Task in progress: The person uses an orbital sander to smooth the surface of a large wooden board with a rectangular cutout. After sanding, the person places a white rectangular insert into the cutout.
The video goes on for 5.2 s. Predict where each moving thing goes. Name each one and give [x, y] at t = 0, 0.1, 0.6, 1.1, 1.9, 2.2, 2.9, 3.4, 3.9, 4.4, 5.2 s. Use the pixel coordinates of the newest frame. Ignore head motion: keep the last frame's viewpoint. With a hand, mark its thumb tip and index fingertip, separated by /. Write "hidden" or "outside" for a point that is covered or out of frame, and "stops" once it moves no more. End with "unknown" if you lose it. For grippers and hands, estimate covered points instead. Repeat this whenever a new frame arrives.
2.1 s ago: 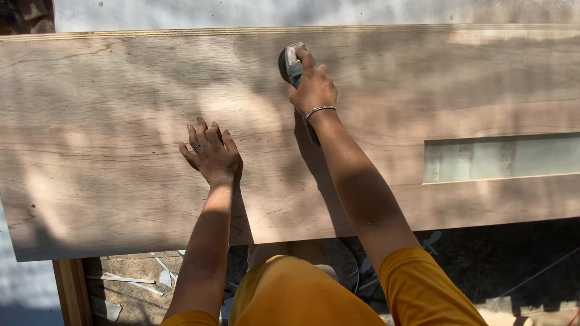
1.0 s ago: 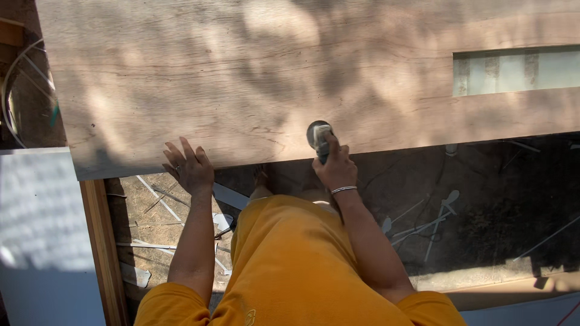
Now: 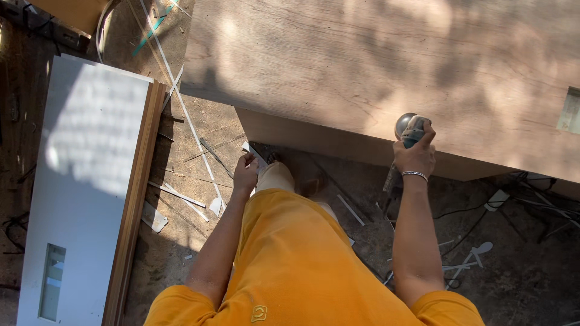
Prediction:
teal handheld power sander: [408, 141] [406, 141] [258, 112] [245, 101] [227, 100] [327, 98] [385, 63] outside outside outside outside
left hand: [261, 161]/[258, 153] [264, 163]/[262, 158] [287, 191]/[296, 179] [254, 172]/[261, 168] [187, 90]/[187, 89] [188, 88]/[186, 88] [286, 21]/[264, 12] [294, 10]/outside stops
right hand: [396, 143]/[422, 124] [394, 143]/[419, 124] [258, 121]/[263, 92] [241, 106]/[252, 79] [225, 107]/[230, 79] [317, 102]/[340, 81] [378, 67]/[400, 42] outside outside outside outside

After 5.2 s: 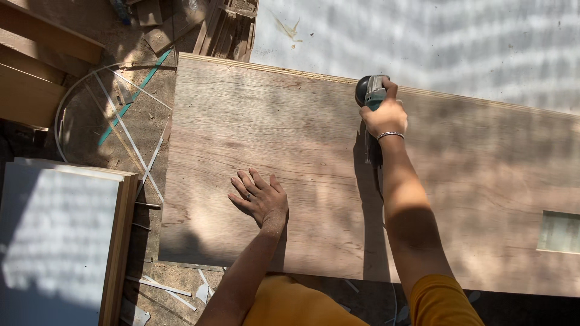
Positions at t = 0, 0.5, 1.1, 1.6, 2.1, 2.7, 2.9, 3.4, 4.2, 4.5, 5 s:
teal handheld power sander: [373, 106] [366, 113] [287, 101] [309, 101] [283, 90] [218, 85] [259, 91] [311, 179] outside outside outside
large wooden board with rectangular cutout: [462, 192] [462, 192] [462, 192] [462, 192] [462, 192] [462, 192] [462, 192] [462, 192] [424, 272] [433, 290] [437, 234]
left hand: [274, 174]/[252, 169] [224, 154]/[206, 157] [192, 139]/[163, 142] [195, 140]/[164, 140] [192, 142]/[164, 142] [190, 141]/[162, 141] [193, 142]/[164, 141] [195, 144]/[169, 146] [126, 276]/[137, 281] outside [183, 289]/[204, 283]
right hand: [368, 109]/[388, 83] [359, 112]/[380, 88] [283, 105]/[295, 74] [298, 102]/[317, 77] [275, 92]/[292, 65] [213, 89]/[219, 57] [251, 95]/[265, 65] [303, 177]/[324, 157] outside outside outside

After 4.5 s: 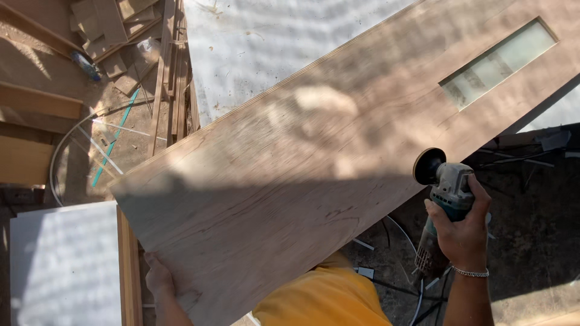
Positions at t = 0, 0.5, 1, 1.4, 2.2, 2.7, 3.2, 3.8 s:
teal handheld power sander: [448, 205] [374, 191] [209, 170] [222, 160] [233, 138] [196, 179] [244, 122] [190, 182]
large wooden board with rectangular cutout: [376, 113] [369, 91] [343, 88] stops
left hand: [144, 253]/[163, 268] [187, 222]/[209, 228] [236, 220]/[242, 225] [258, 233]/[252, 217] [227, 206]/[228, 208] [235, 209]/[234, 211] [228, 203]/[229, 208] [236, 208]/[235, 208]
right hand: [429, 207]/[469, 180] [358, 194]/[374, 155] [208, 181]/[197, 155] [219, 166]/[213, 140] [227, 143]/[225, 118] [199, 189]/[188, 165] [239, 127]/[239, 102] [193, 191]/[181, 168]

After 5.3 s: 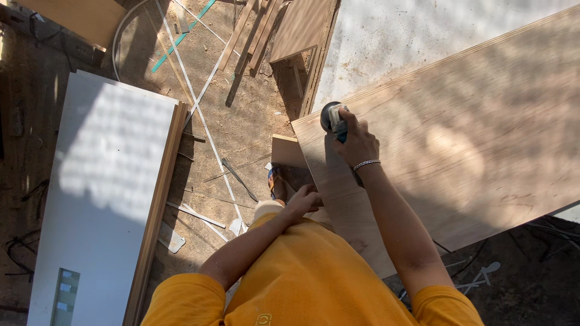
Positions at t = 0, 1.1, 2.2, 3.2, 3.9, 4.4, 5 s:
teal handheld power sander: [341, 135] [386, 245] [414, 235] [306, 127] [417, 225] [470, 210] [522, 165]
large wooden board with rectangular cutout: [512, 127] [512, 127] [512, 127] [512, 127] outside outside outside
left hand: [324, 189]/[319, 186] [304, 236]/[304, 232] [333, 237]/[329, 233] [322, 232]/[320, 227] [327, 219]/[315, 218] [343, 213]/[327, 217] [287, 130]/[272, 136]
right hand: [337, 141]/[342, 111] [383, 256]/[386, 232] [406, 243]/[414, 217] [304, 138]/[299, 109] [410, 231]/[424, 207] [459, 217]/[480, 196] [511, 170]/[539, 152]

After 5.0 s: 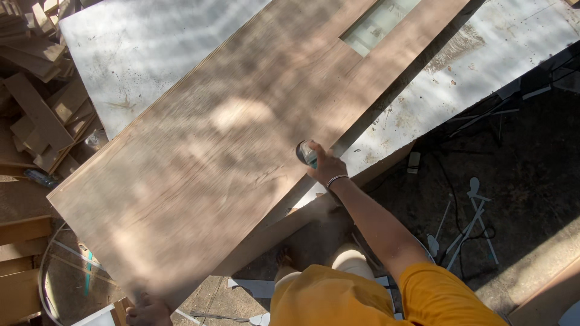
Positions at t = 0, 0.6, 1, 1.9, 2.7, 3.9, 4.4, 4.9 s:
teal handheld power sander: [312, 161] [358, 123] [428, 65] [351, 105] [314, 112] hidden hidden outside
large wooden board with rectangular cutout: [285, 77] [303, 66] [303, 77] [285, 78] [295, 75] [295, 75] [309, 70] [339, 93]
left hand: [141, 289]/[133, 304] [288, 176]/[274, 181] [308, 177]/[291, 177] [257, 242]/[239, 230] [299, 234]/[303, 235] [474, 48]/[445, 32] [433, 31]/[408, 36] [476, 100]/[448, 73]
right hand: [309, 170]/[311, 146] [353, 138]/[346, 115] [419, 74]/[420, 54] [346, 111]/[350, 88] [309, 117]/[315, 95] unknown

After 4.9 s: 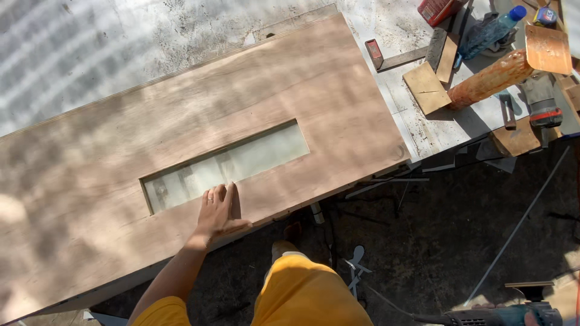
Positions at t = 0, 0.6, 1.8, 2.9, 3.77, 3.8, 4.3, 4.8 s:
teal handheld power sander: [503, 315] [505, 279] [537, 128] [491, 102] [491, 102] [491, 102] [491, 102] hidden
large wooden board with rectangular cutout: [100, 190] [116, 192] [250, 150] stops
white rectangular insert: [577, 38] [577, 38] [577, 38] outside [507, 27] [486, 82] [362, 238] [268, 162]
left hand: [250, 224]/[232, 184] [273, 235]/[256, 191] [562, 194]/[538, 164] [475, 170]/[459, 173] outside outside [387, 285]/[375, 280] [325, 251]/[317, 247]
right hand: [531, 302]/[500, 296] [531, 271]/[515, 264] [511, 131]/[518, 135] outside outside outside [454, 201]/[444, 195] [337, 144]/[340, 140]

